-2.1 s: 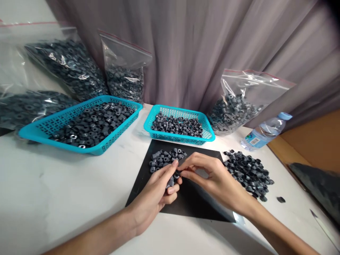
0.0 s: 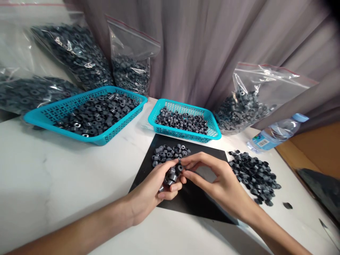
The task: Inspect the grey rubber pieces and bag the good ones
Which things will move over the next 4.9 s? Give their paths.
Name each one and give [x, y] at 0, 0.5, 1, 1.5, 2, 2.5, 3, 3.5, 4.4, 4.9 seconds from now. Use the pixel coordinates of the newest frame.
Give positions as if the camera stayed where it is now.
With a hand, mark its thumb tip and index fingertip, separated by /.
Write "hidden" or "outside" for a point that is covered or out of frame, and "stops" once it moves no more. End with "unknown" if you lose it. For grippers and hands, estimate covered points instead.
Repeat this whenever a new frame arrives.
handful of grey rubber pieces: [173, 175] [173, 179] [174, 174] [171, 187] [172, 178] [176, 178] [177, 178] [177, 180] [179, 181] [176, 177]
left hand: [179, 161]/[185, 171] [181, 168]/[185, 176] [185, 165]/[175, 179] [188, 166]/[181, 183] [182, 158]/[180, 169] [187, 162]/[186, 170] [189, 164]/[185, 174] [188, 166]/[190, 172] [188, 162]/[193, 175] [185, 160]/[192, 168]
right hand: [189, 172]/[183, 164] [186, 157]/[176, 144] [188, 156]/[181, 151] [189, 158]/[185, 154] [191, 164]/[190, 163] [196, 167]/[192, 165] [192, 179]/[190, 181] [195, 166]/[190, 164] [193, 172]/[187, 167] [199, 163]/[195, 159]

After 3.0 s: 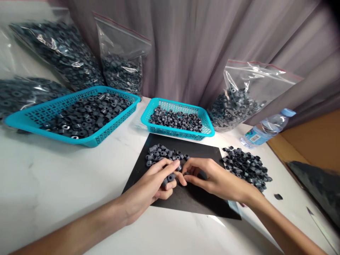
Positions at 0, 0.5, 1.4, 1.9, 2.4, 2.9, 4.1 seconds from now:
left hand: [181, 163]/[178, 173] [180, 165]/[183, 171] [181, 161]/[186, 173] [178, 159]/[184, 167] [181, 160]/[186, 170] [181, 160]/[185, 167] [182, 161]/[184, 172]
right hand: [185, 178]/[183, 180] [188, 165]/[183, 163] [186, 170]/[180, 166] [191, 161]/[188, 158] [187, 165]/[183, 160] [194, 161]/[187, 153] [185, 166]/[186, 161]

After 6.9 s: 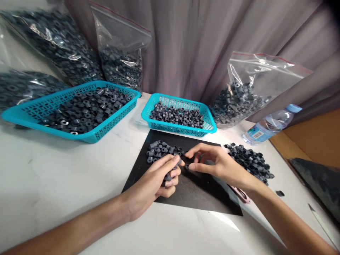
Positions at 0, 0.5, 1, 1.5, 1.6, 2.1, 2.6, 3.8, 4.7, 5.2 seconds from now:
left hand: [181, 156]/[183, 166] [184, 157]/[183, 170] [184, 158]/[186, 168] [184, 160]/[192, 161] [183, 159]/[191, 162] [184, 159]/[189, 164] [184, 158]/[192, 159] [183, 156]/[188, 172] [184, 158]/[191, 171] [186, 157]/[190, 169]
right hand: [189, 167]/[185, 157] [194, 158]/[193, 158] [192, 158]/[189, 149] [191, 155]/[189, 155] [192, 153]/[190, 155] [188, 166]/[183, 166] [198, 158]/[192, 153] [188, 163]/[191, 163] [191, 155]/[192, 156] [190, 155]/[190, 158]

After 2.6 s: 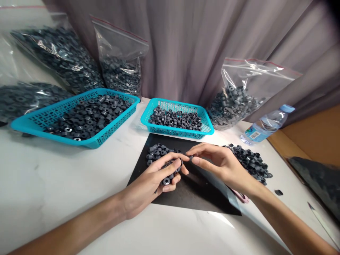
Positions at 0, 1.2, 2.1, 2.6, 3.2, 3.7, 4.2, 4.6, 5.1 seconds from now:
left hand: [182, 160]/[190, 161] [181, 158]/[187, 174] [182, 160]/[189, 172] [184, 159]/[189, 170] [182, 159]/[186, 169] [181, 161]/[185, 169] [181, 160]/[185, 167] [180, 161]/[183, 168] [183, 165]/[187, 171]
right hand: [196, 160]/[190, 154] [187, 164]/[190, 164] [190, 157]/[191, 158] [189, 157]/[189, 160] [191, 157]/[189, 160] [187, 171]/[183, 166] [187, 171]/[185, 166] [188, 165]/[184, 167] [187, 158]/[180, 156]

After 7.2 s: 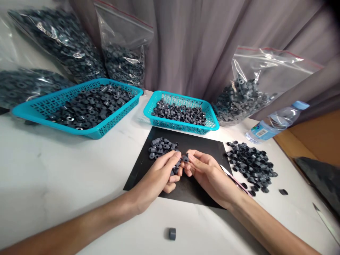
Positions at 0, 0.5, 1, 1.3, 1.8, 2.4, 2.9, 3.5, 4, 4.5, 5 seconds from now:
right hand: [188, 153]/[186, 160] [187, 155]/[187, 158] [183, 164]/[179, 163] [182, 162]/[181, 163] [189, 163]/[186, 163] [189, 156]/[187, 155] [187, 157]/[184, 155] [185, 164]/[183, 163] [188, 160]/[186, 164] [191, 157]/[191, 162] [189, 158]/[188, 164]

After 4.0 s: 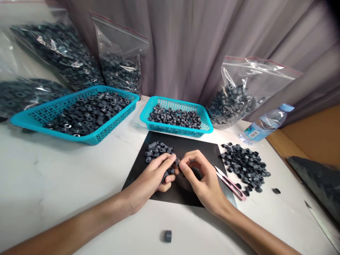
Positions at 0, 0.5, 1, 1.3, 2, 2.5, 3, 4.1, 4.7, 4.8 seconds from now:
handful of grey rubber pieces: [170, 171] [169, 175] [171, 174] [169, 172] [167, 173] [167, 174] [169, 171] [167, 169] [190, 103] [228, 55]
grey rubber piece: [168, 236] [168, 236] [168, 236] [168, 236] [178, 167] [177, 166] hidden hidden hidden hidden
left hand: [180, 156]/[179, 165] [181, 158]/[181, 168] [182, 160]/[180, 170] [180, 157]/[177, 170] [177, 158]/[178, 167] [177, 159]/[178, 168] [176, 157]/[174, 167] [178, 156]/[171, 166] [211, 100]/[202, 112] [250, 51]/[237, 67]
right hand: [183, 164]/[182, 168] [186, 160]/[186, 166] [184, 162]/[183, 167] [182, 188]/[187, 193] [182, 170]/[178, 168] [181, 170]/[179, 164] [177, 173]/[173, 167] [188, 161]/[187, 166] [183, 158]/[179, 157] [183, 158]/[180, 157]

